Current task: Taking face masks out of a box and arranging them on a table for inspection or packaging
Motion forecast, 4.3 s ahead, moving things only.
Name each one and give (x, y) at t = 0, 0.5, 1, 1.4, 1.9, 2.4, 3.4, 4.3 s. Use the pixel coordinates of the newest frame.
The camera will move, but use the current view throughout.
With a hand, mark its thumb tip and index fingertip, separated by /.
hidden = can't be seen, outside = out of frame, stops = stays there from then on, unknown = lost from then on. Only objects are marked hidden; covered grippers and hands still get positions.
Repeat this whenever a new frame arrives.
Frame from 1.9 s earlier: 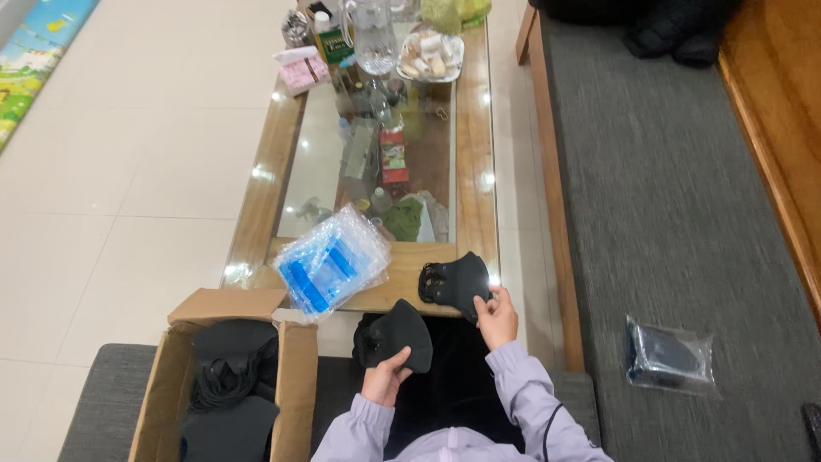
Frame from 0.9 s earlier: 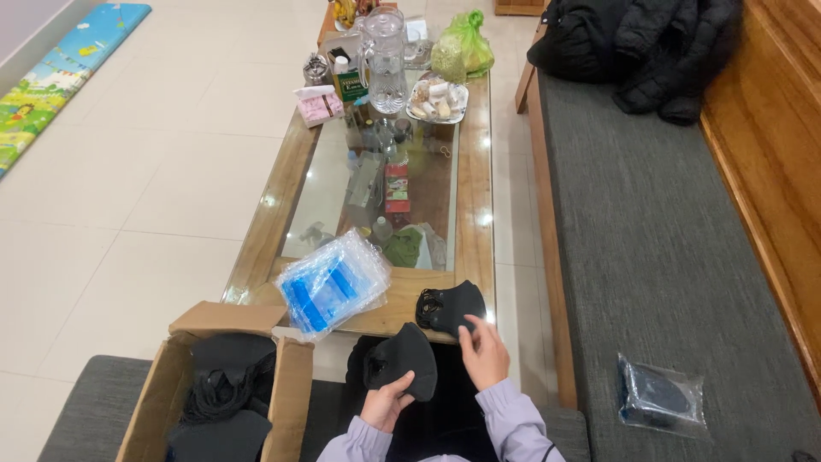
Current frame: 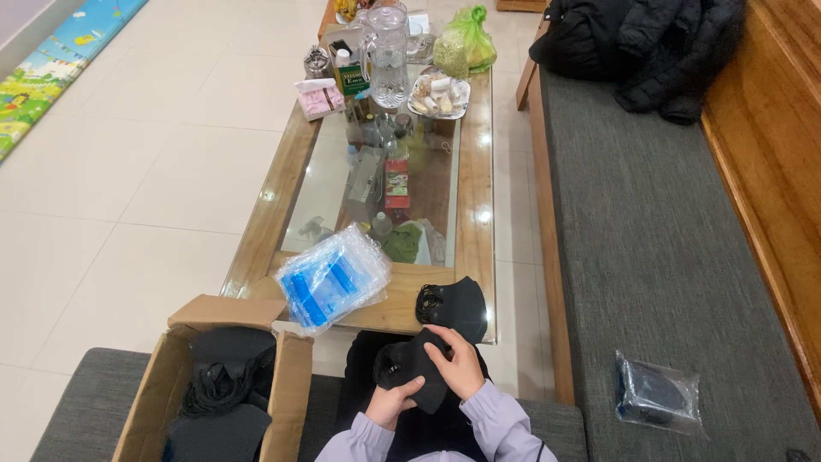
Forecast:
stack of black face masks: (410, 367) (408, 369) (392, 352) (391, 355) (387, 355) (393, 356) (407, 359) (407, 370)
black face mask: hidden hidden (400, 344) (438, 307) (457, 306) stops
left hand: (423, 379)/(416, 361) (421, 376)/(415, 361) (411, 366)/(403, 355) (408, 363)/(395, 355) (405, 362)/(388, 361) (408, 369)/(405, 359) (419, 372)/(418, 359) (422, 381)/(415, 365)
right hand: (428, 344)/(424, 327) (423, 345)/(425, 345) (420, 361)/(415, 354) (455, 328)/(459, 324) (470, 323)/(481, 323) (454, 327)/(463, 300) (422, 360)/(430, 325) (426, 347)/(423, 343)

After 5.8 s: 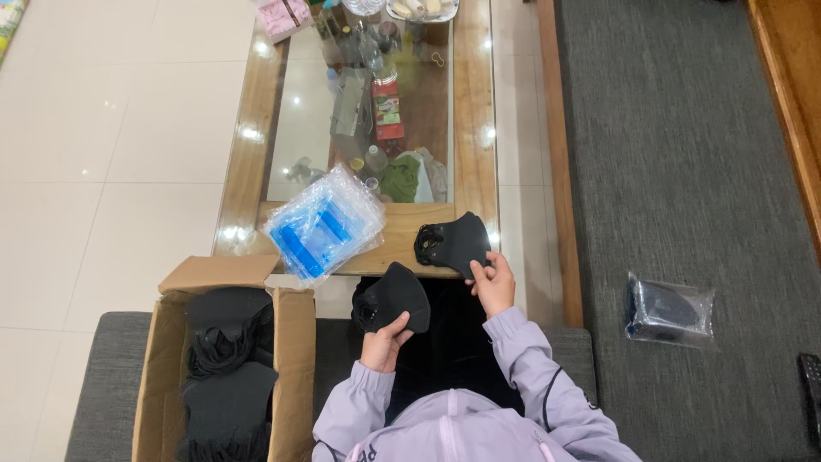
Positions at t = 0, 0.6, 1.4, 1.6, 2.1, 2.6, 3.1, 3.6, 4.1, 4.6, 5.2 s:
stack of black face masks: (391, 300) (393, 301) (408, 304) (414, 315) (416, 328) (410, 324) (397, 310) (390, 300) (382, 293) (371, 293) (403, 299)
black face mask: hidden hidden hidden hidden hidden hidden (405, 305) (455, 244) stops
left hand: (410, 308)/(401, 308) (410, 314)/(407, 308) (422, 316)/(420, 307) (429, 326)/(428, 313) (437, 339)/(428, 322) (429, 330)/(419, 319) (423, 323)/(413, 313) (407, 310)/(393, 313) (400, 301)/(388, 309) (390, 304)/(378, 300) (422, 314)/(418, 303)
right hand: (473, 263)/(481, 256) (454, 268)/(461, 239) (438, 277)/(440, 250) (427, 291)/(426, 265) (435, 304)/(430, 300) (428, 318)/(433, 313) (431, 321)/(430, 315) (471, 267)/(473, 264) (477, 260)/(491, 249) (454, 277)/(453, 248) (434, 293)/(441, 261)

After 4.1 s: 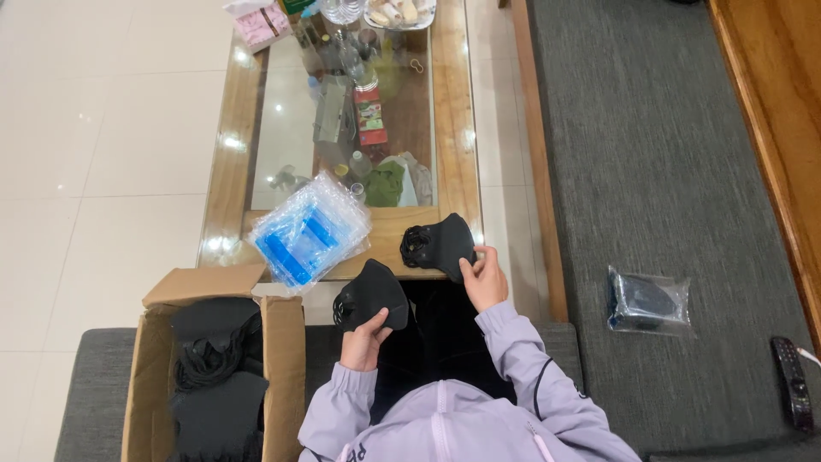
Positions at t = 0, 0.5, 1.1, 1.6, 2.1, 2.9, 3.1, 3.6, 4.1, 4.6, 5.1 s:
stack of black face masks: (372, 296) (361, 297) (393, 301) (399, 312) (402, 317) (400, 316) (383, 303) (384, 305) (374, 303) (377, 305) (386, 305)
black face mask: hidden hidden hidden hidden hidden hidden (388, 298) (390, 300) (441, 243) stops
left hand: (390, 304)/(378, 312) (381, 307)/(369, 304) (412, 315)/(408, 304) (415, 322)/(405, 303) (422, 325)/(414, 309) (419, 322)/(410, 307) (404, 309)/(397, 300) (408, 316)/(389, 303) (394, 317)/(374, 304) (396, 319)/(381, 304) (402, 319)/(391, 304)
right hand: (464, 260)/(477, 249) (442, 277)/(440, 249) (423, 294)/(429, 263) (420, 299)/(420, 268) (422, 291)/(416, 289) (419, 298)/(418, 288) (414, 314)/(416, 303) (428, 292)/(427, 282) (461, 258)/(470, 249) (457, 258)/(475, 239) (454, 260)/(472, 237)

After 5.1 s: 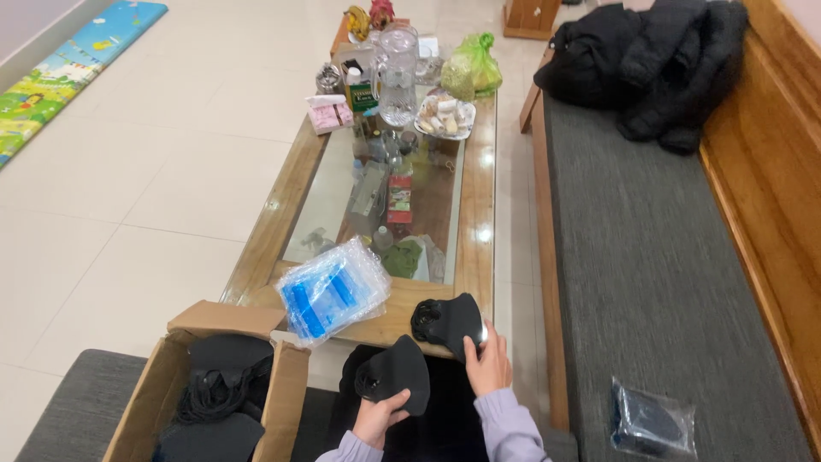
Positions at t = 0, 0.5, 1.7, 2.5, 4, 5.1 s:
stack of black face masks: (394, 375) (406, 376) (390, 372) (382, 377) (386, 391) (407, 405)
black face mask: hidden hidden (403, 363) (452, 323) stops
left hand: (408, 391)/(398, 375) (418, 387)/(411, 373) (410, 383)/(405, 373) (393, 392)/(382, 375) (397, 405)/(386, 391) (416, 417)/(409, 392)
right hand: (467, 340)/(485, 321) (421, 378)/(427, 351) (422, 383)/(421, 373) (465, 342)/(476, 334) (453, 353)/(458, 327) (423, 402)/(433, 370)

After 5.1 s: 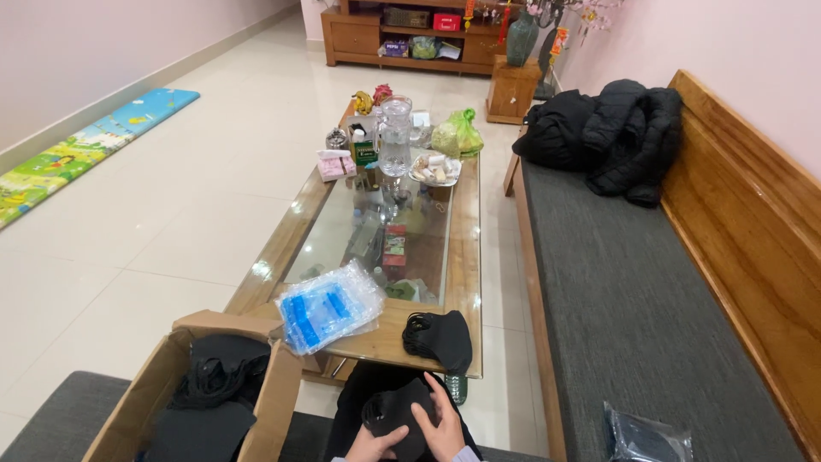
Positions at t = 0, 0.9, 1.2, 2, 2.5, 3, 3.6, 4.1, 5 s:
stack of black face masks: (399, 413) (381, 385) (385, 393) (384, 391) (385, 391) (385, 391) (387, 397) (377, 390) (382, 388)
black face mask: hidden (390, 379) (429, 331) (441, 331) (441, 331) (441, 331) (441, 331) (441, 331) hidden
black face mask: hidden hidden hidden hidden hidden hidden hidden (384, 381) (441, 332)
left hand: (407, 426)/(401, 407) (397, 401)/(390, 387) (395, 409)/(384, 388) (394, 405)/(381, 385) (393, 398)/(377, 385) (394, 404)/(381, 390) (402, 409)/(394, 393) (394, 405)/(387, 388) (391, 404)/(381, 384)
right hand: (415, 405)/(424, 376) (412, 393)/(409, 386) (445, 355)/(450, 349) (438, 352)/(442, 328) (434, 353)/(442, 329) (406, 393)/(410, 359) (403, 372)/(401, 367) (404, 387)/(403, 381) (456, 343)/(469, 327)

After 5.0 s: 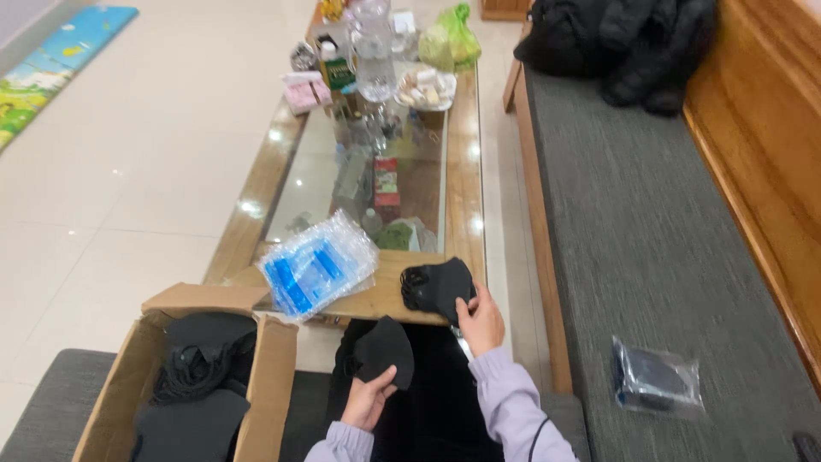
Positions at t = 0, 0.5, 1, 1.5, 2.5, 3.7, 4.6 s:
left hand: (394, 370)/(383, 347) (399, 365)/(380, 358) (398, 365)/(384, 349) (401, 362)/(393, 345) (408, 370)/(405, 355) (393, 366)/(384, 349) (395, 366)/(384, 345)
right hand: (460, 301)/(473, 282) (440, 310)/(442, 284) (439, 312)/(437, 287) (406, 355)/(416, 324) (408, 345)/(404, 337) (462, 303)/(466, 297) (448, 313)/(453, 289)

